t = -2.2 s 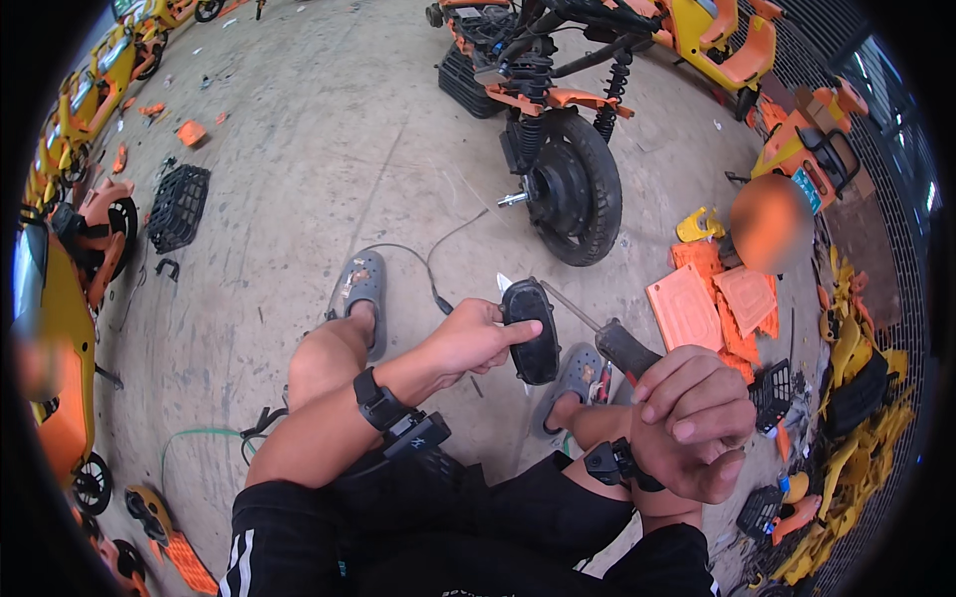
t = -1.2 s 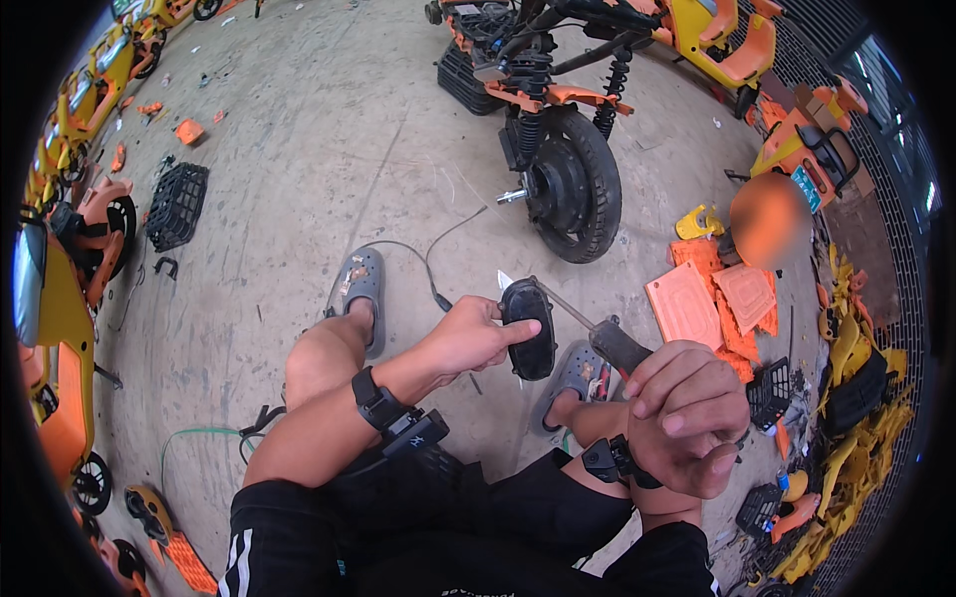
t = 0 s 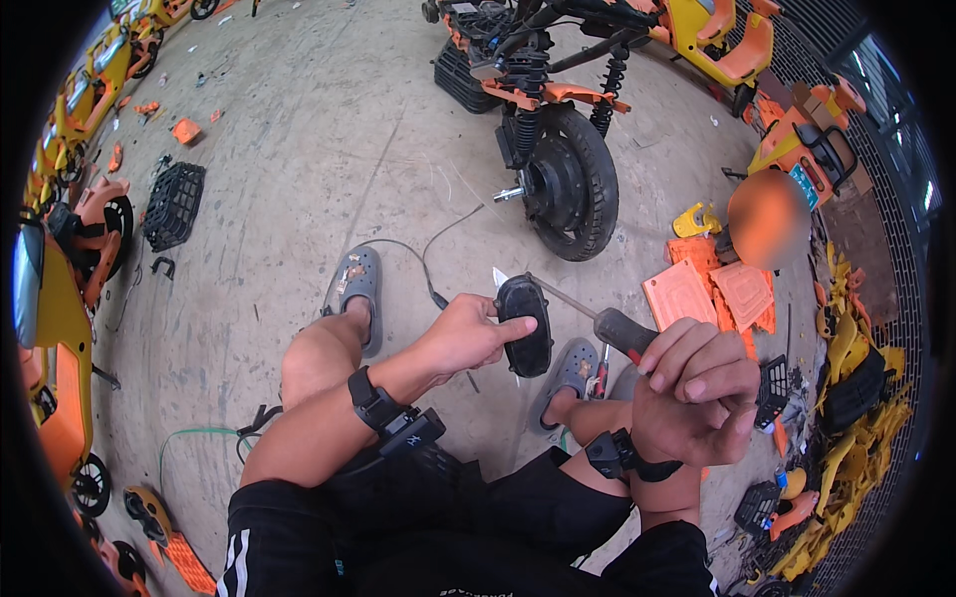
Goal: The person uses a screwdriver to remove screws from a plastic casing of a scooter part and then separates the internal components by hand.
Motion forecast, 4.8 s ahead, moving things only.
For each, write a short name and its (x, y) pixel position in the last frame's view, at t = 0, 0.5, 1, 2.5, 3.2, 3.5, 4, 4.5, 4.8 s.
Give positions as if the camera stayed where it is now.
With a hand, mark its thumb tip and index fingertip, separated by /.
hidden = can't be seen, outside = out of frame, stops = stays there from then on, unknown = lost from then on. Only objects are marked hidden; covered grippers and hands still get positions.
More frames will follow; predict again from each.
black oval plastic casing: (524, 325) (504, 297) (467, 245) (453, 241) stops
screwdriver with gray and red handle: (612, 325) (589, 288) (595, 282) (574, 278) stops
left hand: (534, 322)/(515, 340) (514, 295)/(505, 308) (483, 262)/(457, 271) (471, 261)/(436, 271) stops
right hand: (755, 434)/(690, 395) (642, 318)/(663, 260) (654, 316)/(664, 275) (628, 309)/(631, 282) (630, 314)/(636, 283) stops

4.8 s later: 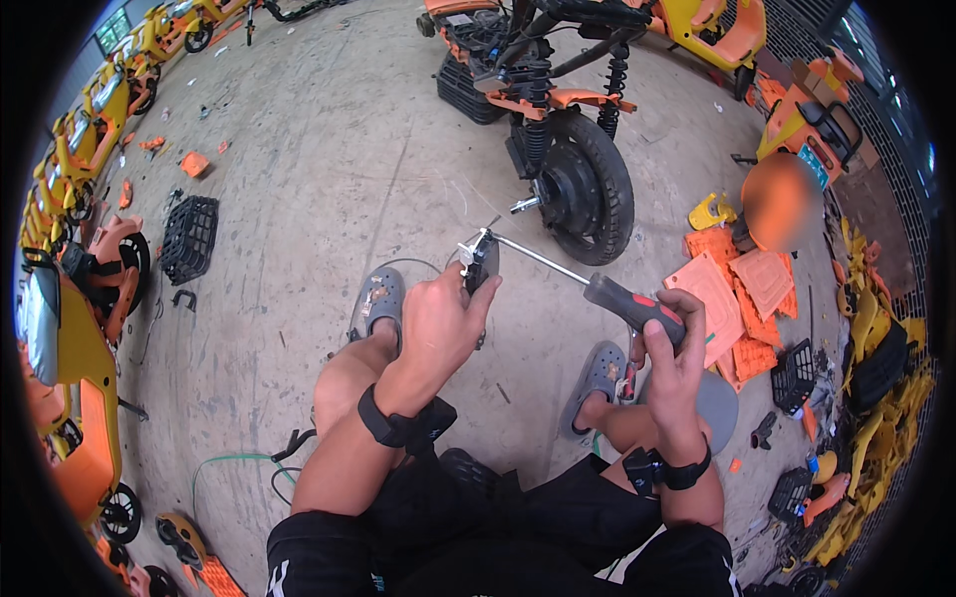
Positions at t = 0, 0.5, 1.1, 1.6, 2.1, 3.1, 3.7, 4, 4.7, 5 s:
screwdriver with gray and red handle: (600, 290) (601, 291) (602, 293) (598, 292) (600, 294) (594, 300) (593, 301) (597, 300) (593, 300) (626, 286)
left hand: (496, 283)/(464, 294) (495, 286)/(466, 293) (497, 287)/(467, 295) (495, 286)/(465, 294) (498, 286)/(468, 294) (495, 286)/(466, 293) (491, 288)/(462, 295) (493, 289)/(463, 298) (495, 286)/(465, 289) (497, 259)/(491, 275)
right hand: (652, 322)/(661, 294) (652, 322)/(658, 293) (658, 322)/(666, 289) (652, 323)/(657, 290) (650, 324)/(659, 294) (625, 335)/(644, 311) (620, 336)/(636, 312) (628, 328)/(634, 312) (627, 327)/(630, 313) (647, 330)/(659, 309)

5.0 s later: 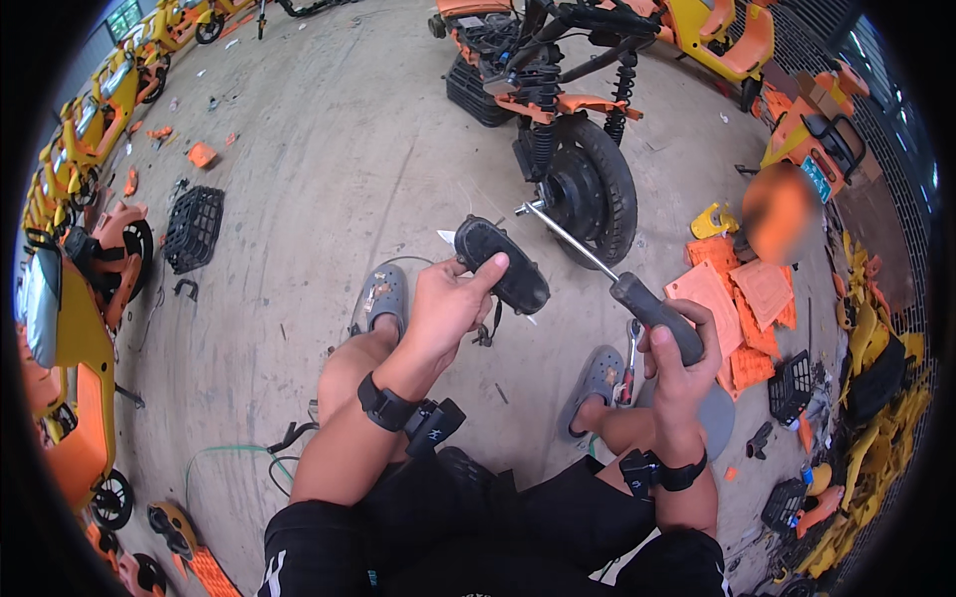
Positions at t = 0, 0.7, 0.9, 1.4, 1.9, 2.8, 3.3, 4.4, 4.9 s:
black oval plastic casing: (502, 264) (467, 255) (464, 256) (460, 256) (453, 254) (446, 251) (452, 252) stops
screwdriver with gray and red handle: (627, 290) (570, 358) (558, 357) (554, 353) (547, 355) (543, 356) (548, 353) (586, 323) (588, 327)
left hand: (502, 260)/(495, 275) (454, 239)/(461, 269) (451, 239)/(457, 267) (445, 238)/(451, 267) (436, 238)/(446, 267) (431, 236)/(441, 265) (438, 237)/(443, 265) (440, 232)/(451, 265) (430, 229)/(448, 244)
right hand: (647, 332)/(659, 312) (600, 393)/(627, 355) (586, 391)/(614, 356) (581, 390)/(609, 355) (573, 396)/(605, 365) (564, 400)/(600, 366) (569, 400)/(605, 362) (607, 368)/(642, 337) (610, 374)/(644, 341)

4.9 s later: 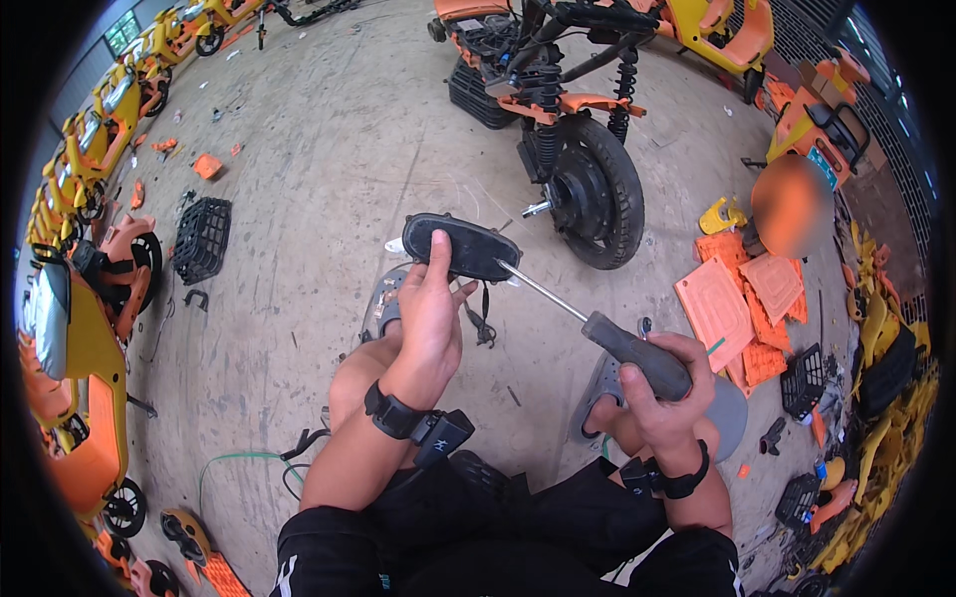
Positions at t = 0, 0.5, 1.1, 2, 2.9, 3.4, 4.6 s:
screwdriver with gray and red handle: (597, 327) (587, 338) (581, 337) (576, 330) (573, 322) (563, 318) (556, 323)
left hand: (436, 232)/(455, 246) (433, 235)/(461, 244) (443, 234)/(463, 245) (463, 245)/(478, 251) (458, 245)/(477, 250) (450, 244)/(461, 244) (448, 244)/(459, 244)
right hand: (620, 374)/(654, 340) (612, 372)/(643, 344) (604, 371)/(633, 342) (597, 365)/(623, 330) (616, 371)/(624, 320) (614, 351)/(615, 319) (601, 365)/(613, 311)

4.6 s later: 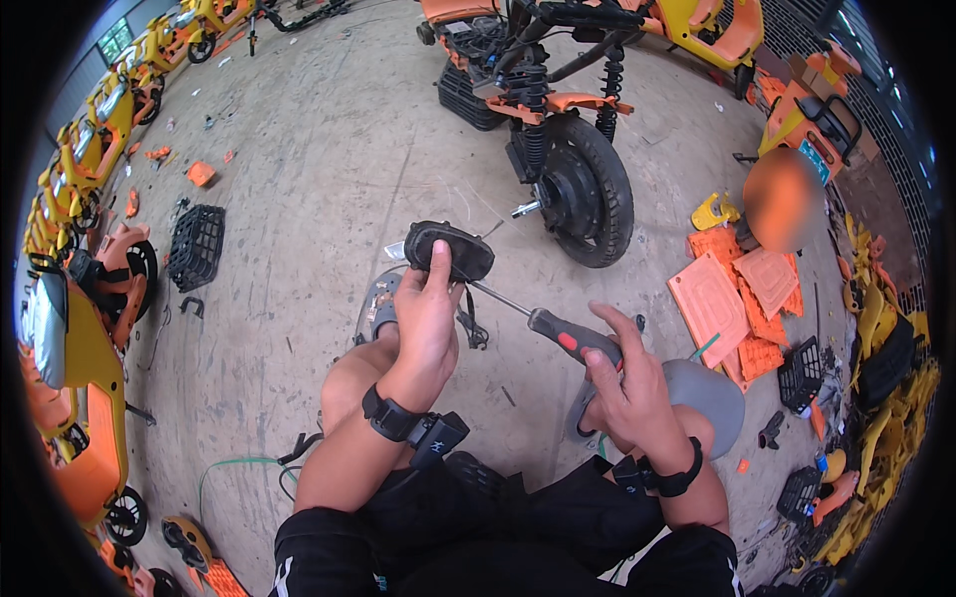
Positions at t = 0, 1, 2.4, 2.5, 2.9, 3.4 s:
left hand: (435, 245)/(447, 245) (443, 246)/(456, 248) (440, 243)/(456, 252) (440, 243)/(456, 253) stops

